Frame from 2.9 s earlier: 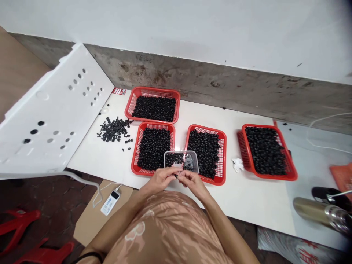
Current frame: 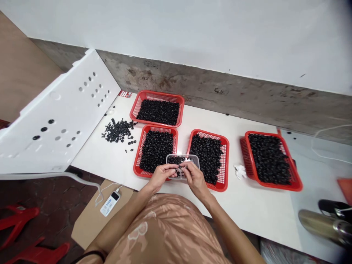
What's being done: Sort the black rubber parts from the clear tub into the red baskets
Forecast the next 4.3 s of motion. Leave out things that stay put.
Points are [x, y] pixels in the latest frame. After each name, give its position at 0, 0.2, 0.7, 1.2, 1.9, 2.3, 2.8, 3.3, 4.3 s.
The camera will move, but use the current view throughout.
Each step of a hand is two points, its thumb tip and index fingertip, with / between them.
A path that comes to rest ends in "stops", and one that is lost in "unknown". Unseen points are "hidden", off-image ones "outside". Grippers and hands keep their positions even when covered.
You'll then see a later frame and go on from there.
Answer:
small black rubber part: [179, 166] [178, 167] [177, 167] [177, 166] [176, 168] [177, 169] [180, 171] [179, 172] [181, 181]
left hand: [177, 170]/[179, 166] [177, 171]/[178, 162] [177, 170]/[176, 161] [177, 168]/[175, 162] [175, 167]/[176, 170] [176, 170]/[178, 173] [180, 173]/[182, 174] [179, 172]/[182, 175] [181, 182]/[184, 187]
right hand: [184, 168]/[180, 167] [182, 169]/[178, 167] [182, 169]/[178, 167] [180, 170]/[176, 166] [175, 169]/[174, 161] [175, 171]/[175, 165] [178, 174]/[178, 169] [176, 175]/[174, 169] [180, 184]/[178, 176]

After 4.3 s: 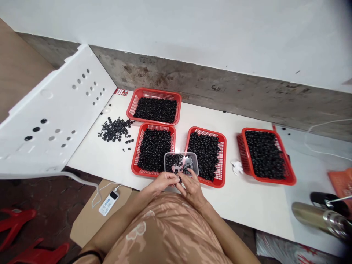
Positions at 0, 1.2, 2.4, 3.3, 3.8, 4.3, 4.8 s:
left hand: [180, 180]/[182, 185] [170, 168]/[169, 166] [171, 166]/[170, 165] [171, 167]/[170, 166] [175, 167]/[175, 168] [177, 167]/[178, 167] [176, 167]/[175, 161]
right hand: [179, 182]/[176, 174] [178, 168]/[175, 170] [175, 168]/[175, 169] [175, 167]/[177, 168] [177, 168]/[177, 168] [179, 165]/[178, 169] [180, 167]/[177, 168]

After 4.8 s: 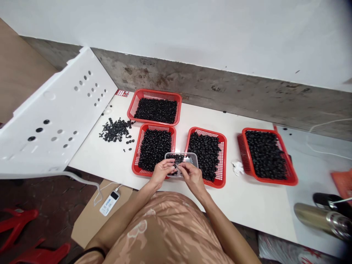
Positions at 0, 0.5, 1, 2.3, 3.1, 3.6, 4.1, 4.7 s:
left hand: [176, 167]/[175, 161] [177, 172]/[181, 164] [176, 167]/[177, 164] [176, 169]/[177, 171] [177, 170]/[176, 161] [177, 168]/[177, 162] [177, 168]/[178, 168] [177, 170]/[180, 170]

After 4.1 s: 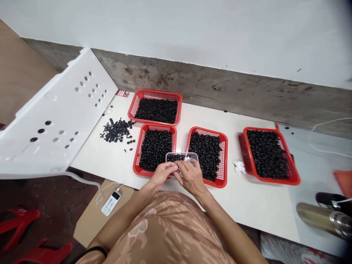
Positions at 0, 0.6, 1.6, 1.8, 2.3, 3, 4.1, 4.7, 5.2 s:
left hand: [178, 167]/[179, 168] [178, 170]/[181, 170] [181, 169]/[183, 169] [177, 167]/[181, 171] [181, 171]/[182, 176] [180, 169]/[182, 172] [179, 168]/[181, 173] [178, 171]/[179, 176] [179, 161]/[182, 163]
right hand: [175, 170]/[175, 163] [176, 171]/[175, 163] [177, 171]/[176, 163] [178, 171]/[176, 163] [178, 174]/[176, 164] [179, 176]/[176, 164] [177, 170]/[180, 170] [185, 174]/[187, 173] [201, 165]/[199, 164]

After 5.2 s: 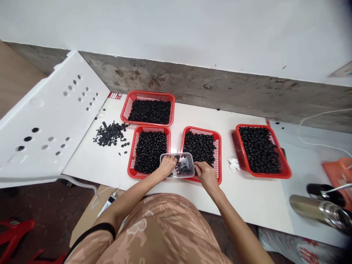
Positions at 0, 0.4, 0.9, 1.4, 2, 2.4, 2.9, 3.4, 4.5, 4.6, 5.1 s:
small black rubber part: hidden [172, 165] [167, 167] [165, 165] [168, 166] [170, 166] [170, 165] [171, 176] [172, 169] stops
left hand: [174, 162]/[177, 164] [174, 168]/[172, 165] [167, 167]/[168, 165] [164, 165]/[164, 162] [166, 166]/[166, 163] [168, 166]/[168, 163] [169, 168]/[167, 165] [170, 179]/[172, 174] [169, 171]/[171, 170] stops
right hand: [195, 164]/[193, 163] [183, 161]/[182, 163] [175, 167]/[176, 170] [173, 166]/[173, 168] [171, 169]/[170, 164] [172, 170]/[169, 164] [173, 170]/[172, 162] [170, 180]/[173, 167] [175, 168]/[173, 166] [175, 170]/[172, 169] [174, 171]/[169, 169]

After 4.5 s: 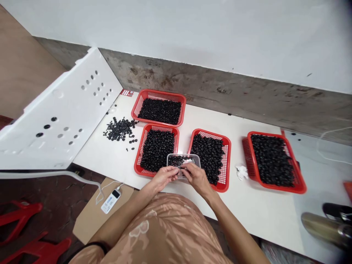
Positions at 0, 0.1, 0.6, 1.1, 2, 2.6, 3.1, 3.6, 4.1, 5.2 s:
small black rubber part: [180, 169] [180, 169] [180, 170] [180, 169] [182, 170] [181, 173] [182, 181] [183, 184] hidden hidden
left hand: [178, 171]/[179, 170] [179, 169]/[181, 170] [179, 170]/[180, 171] [178, 170]/[180, 163] [182, 168]/[182, 170] [182, 175]/[183, 177] [183, 177]/[184, 184] [183, 186]/[185, 187] [185, 189]/[184, 193] [176, 167]/[177, 166]
right hand: [183, 168]/[181, 167] [184, 171]/[180, 169] [183, 171]/[178, 169] [185, 171]/[180, 167] [179, 170]/[180, 162] [179, 176]/[179, 173] [180, 181]/[180, 181] [182, 186]/[180, 179] [180, 189]/[178, 187] [189, 166]/[183, 158]

